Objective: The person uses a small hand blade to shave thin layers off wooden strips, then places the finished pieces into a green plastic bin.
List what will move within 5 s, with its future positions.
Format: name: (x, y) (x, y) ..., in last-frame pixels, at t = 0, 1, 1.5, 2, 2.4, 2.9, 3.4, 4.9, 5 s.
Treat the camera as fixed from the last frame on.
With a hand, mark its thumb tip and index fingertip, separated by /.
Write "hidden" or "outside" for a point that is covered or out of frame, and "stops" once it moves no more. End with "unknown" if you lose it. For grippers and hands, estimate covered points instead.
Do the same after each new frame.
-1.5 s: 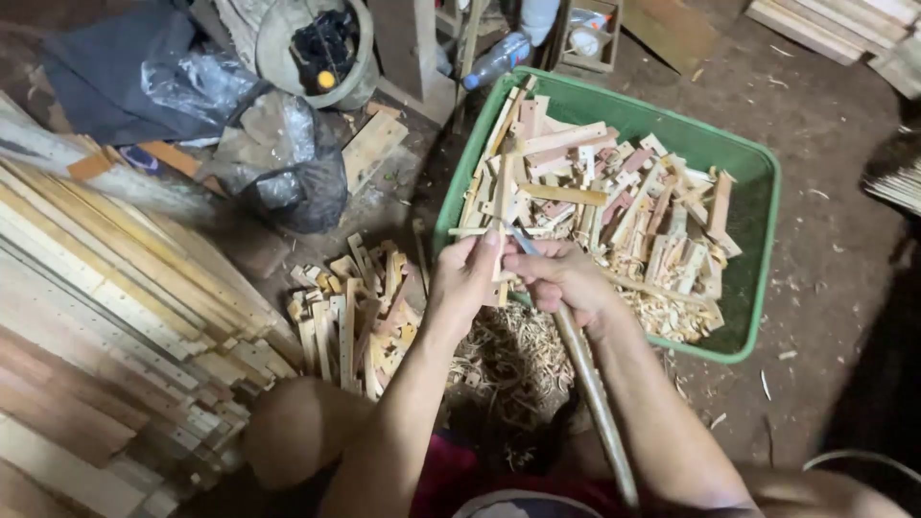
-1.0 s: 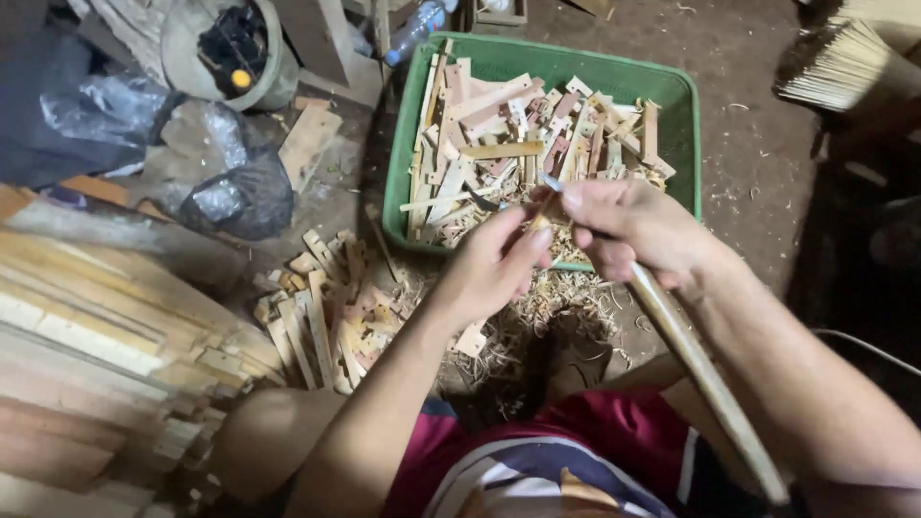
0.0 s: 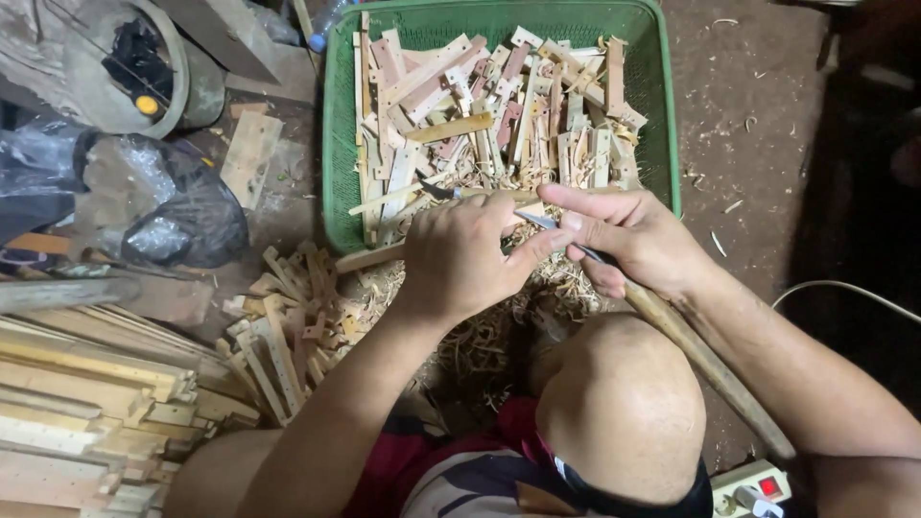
long wooden-handled carving knife: (663, 317) (654, 318) (672, 321) (668, 325) (665, 322) (668, 326) (662, 324) (671, 334) (677, 336)
notched pale wooden strip: (432, 240) (516, 208) (480, 220) (501, 234) (449, 241) (447, 247) (541, 241) (551, 178) (497, 150)
left hand: (561, 237)/(509, 233) (547, 206)/(551, 202) (435, 213)/(438, 219) (501, 262)/(473, 278) (557, 224)/(529, 218) (562, 236)/(501, 256) (553, 220)/(546, 235) (496, 182)/(500, 167) (485, 153)/(474, 138)
right hand: (572, 222)/(546, 190) (563, 217)/(549, 176) (620, 191)/(596, 155) (586, 214)/(566, 214) (580, 217)/(560, 180) (590, 214)/(559, 195) (582, 209)/(561, 177) (602, 203)/(586, 212) (609, 206)/(590, 207)

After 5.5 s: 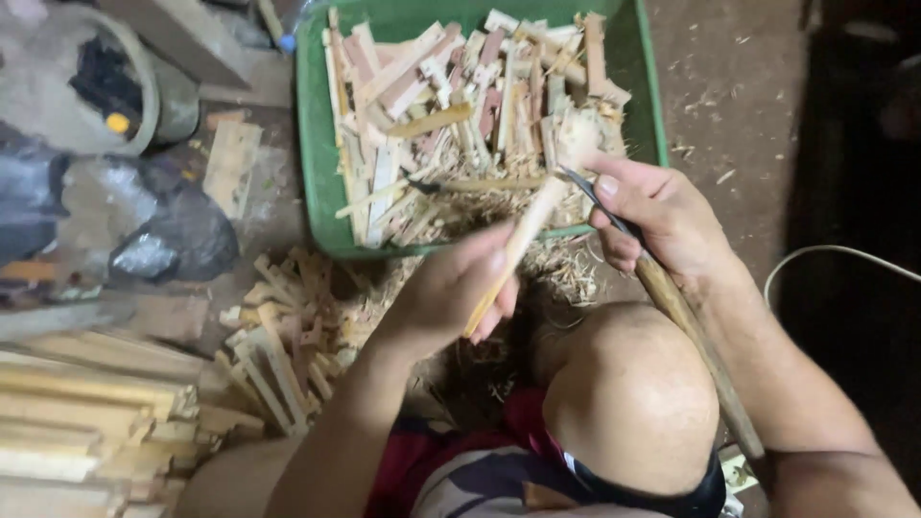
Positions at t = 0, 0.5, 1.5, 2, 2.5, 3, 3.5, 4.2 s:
long wooden-handled carving knife: (678, 307) (662, 320) (676, 307) (662, 316) (678, 313) (670, 314) (680, 317) (673, 318)
notched pale wooden strip: (528, 227) (529, 191) (550, 224) (553, 122) (545, 217) (550, 205) (539, 213) (515, 274)
left hand: (504, 249)/(529, 224) (502, 224)/(524, 206) (480, 286)/(509, 291) (502, 186)/(527, 159) (465, 285)/(499, 267) (513, 271)/(511, 251) (502, 283)/(513, 255) (482, 357)/(484, 325)
right hand: (599, 186)/(578, 160) (553, 223)/(529, 193) (607, 190)/(583, 174) (553, 226)/(536, 163) (597, 201)/(570, 182) (581, 202)/(559, 163) (588, 207)/(566, 168) (592, 218)/(568, 218)

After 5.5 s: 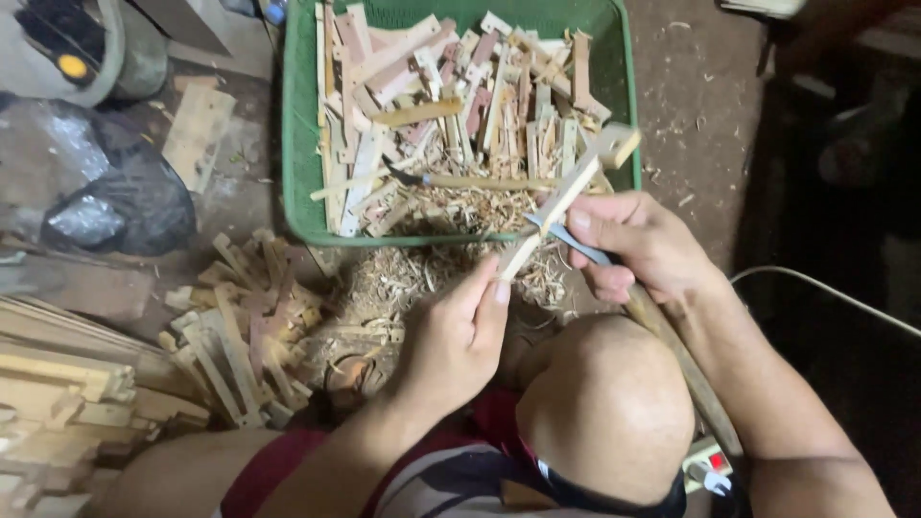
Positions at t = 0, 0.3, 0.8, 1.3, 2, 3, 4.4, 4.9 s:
long wooden-handled carving knife: (658, 322) (653, 307) (651, 325) (652, 324) (657, 314) (651, 311) (634, 319) (650, 294)
notched pale wooden strip: (543, 224) (522, 241) (528, 233) (554, 167) (504, 240) (557, 185) (541, 188) (542, 218)
left hand: (498, 288)/(504, 259) (467, 335)/(471, 302) (489, 306)/(493, 269) (514, 237)/(529, 234) (458, 277)/(496, 281) (497, 242)/(514, 222) (498, 266)/(503, 256) (484, 301)/(483, 279)
right hand: (578, 220)/(555, 222) (589, 192)/(564, 173) (568, 233)/(546, 230) (562, 219)/(540, 182) (610, 198)/(572, 167) (584, 198)/(577, 138) (540, 240)/(510, 201) (595, 186)/(572, 160)

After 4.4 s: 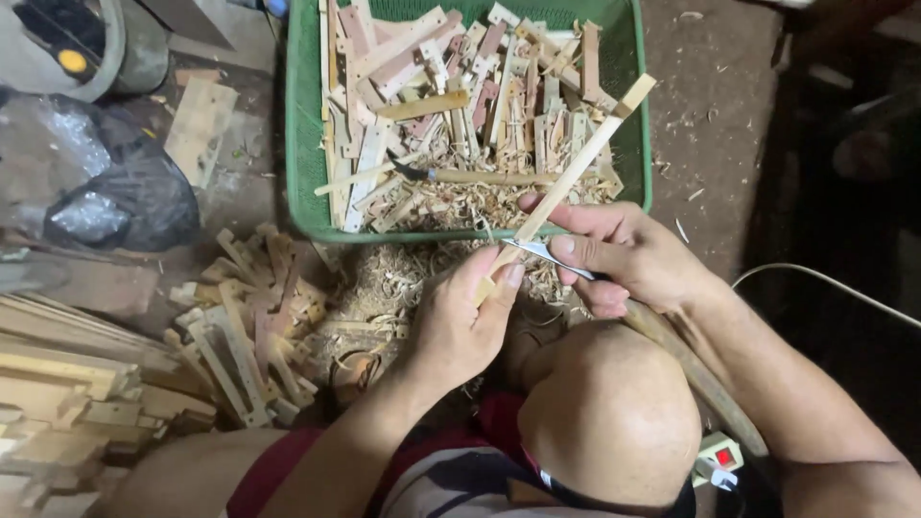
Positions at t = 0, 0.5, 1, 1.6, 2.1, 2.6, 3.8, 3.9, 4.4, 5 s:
long wooden-handled carving knife: (655, 328) (670, 302) (664, 334) (671, 324) (670, 330) (678, 322) (668, 329) (668, 328) (668, 340) (675, 337)
notched pale wooden strip: (558, 193) (558, 222) (595, 178) (584, 215) (475, 169) (568, 254) (551, 225) (557, 214) (548, 235) (571, 222)
left hand: (514, 272)/(518, 261) (499, 308)/(496, 283) (579, 252)/(582, 223) (512, 221)/(517, 282) (467, 166)/(487, 149) (550, 270)/(573, 257) (580, 242)/(556, 241) (581, 252)/(573, 238) (589, 227)/(548, 262) (580, 243)/(581, 261)
right hand: (558, 246)/(526, 205) (614, 190)/(590, 162) (582, 243)/(568, 187) (616, 217)/(587, 212) (653, 203)/(596, 195) (630, 209)/(603, 183) (599, 218)/(595, 156) (592, 223)/(586, 164) (599, 224)/(585, 188) (629, 215)/(649, 143)

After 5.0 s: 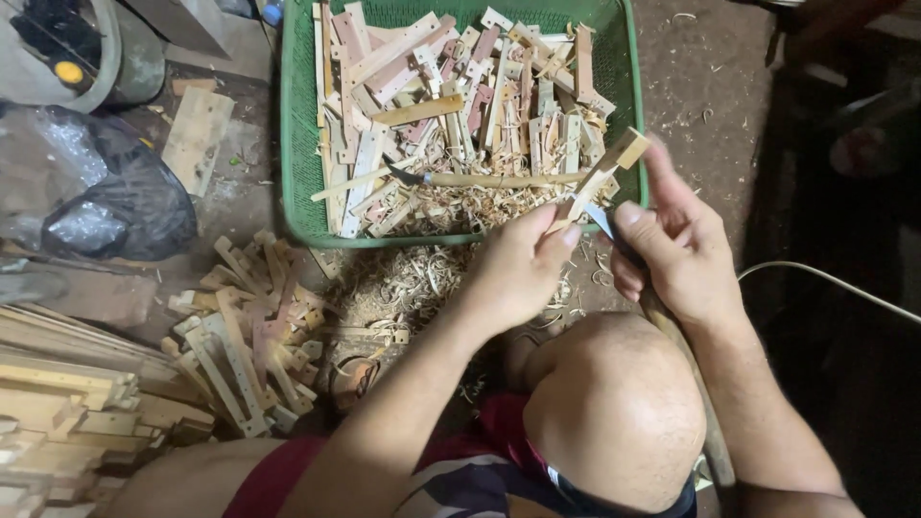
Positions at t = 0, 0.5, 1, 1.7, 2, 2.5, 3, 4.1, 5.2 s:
notched pale wooden strip: (564, 219) (549, 233) (552, 245) (539, 248) (538, 268) (541, 266) (556, 242) (540, 263) (544, 259)
left hand: (573, 239)/(575, 258) (565, 242)/(561, 261) (585, 247)/(581, 251) (555, 253)/(552, 252) (546, 285)/(545, 266) (544, 285)/(543, 284) (575, 248)/(571, 263) (549, 240)/(561, 268) (562, 217)/(577, 209)
right hand: (621, 210)/(640, 139) (590, 229)/(630, 122) (604, 216)/(601, 157) (576, 232)/(597, 137) (591, 245)/(583, 180) (601, 236)/(583, 189) (607, 230)/(612, 144) (626, 234)/(592, 156) (582, 237)/(608, 156)

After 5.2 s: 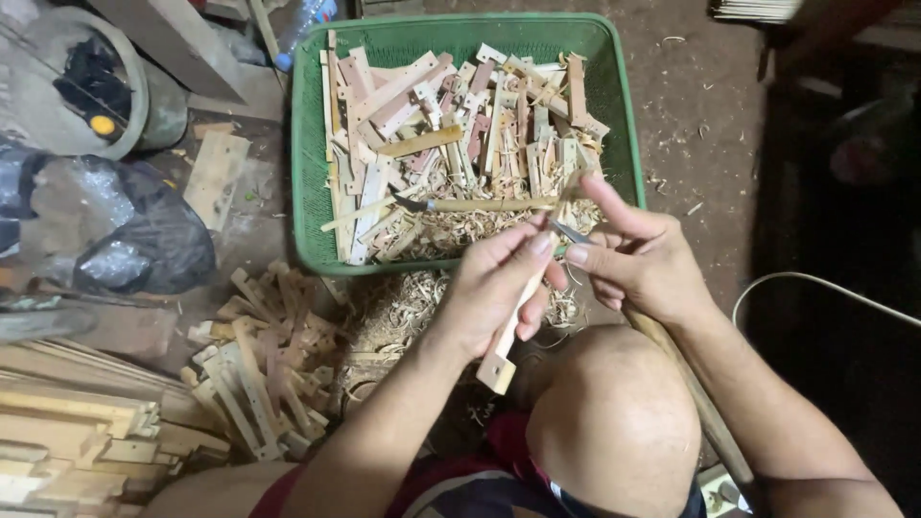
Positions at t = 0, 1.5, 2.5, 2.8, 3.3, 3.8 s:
long wooden-handled carving knife: (663, 342) (663, 348) (667, 345) (668, 348) (670, 354) (665, 364)
notched pale wooden strip: (534, 281) (543, 293) (533, 259) (528, 280) (533, 241) (555, 246)
left hand: (547, 241)/(564, 232) (543, 253)/(580, 274) (566, 220)/(562, 209) (568, 230)/(570, 226) (536, 247)/(545, 233) (555, 264)/(559, 229)
right hand: (571, 258)/(590, 181) (606, 241)/(594, 180) (592, 236)/(571, 210) (593, 241)/(577, 217) (594, 259)/(575, 193) (600, 251)/(598, 189)

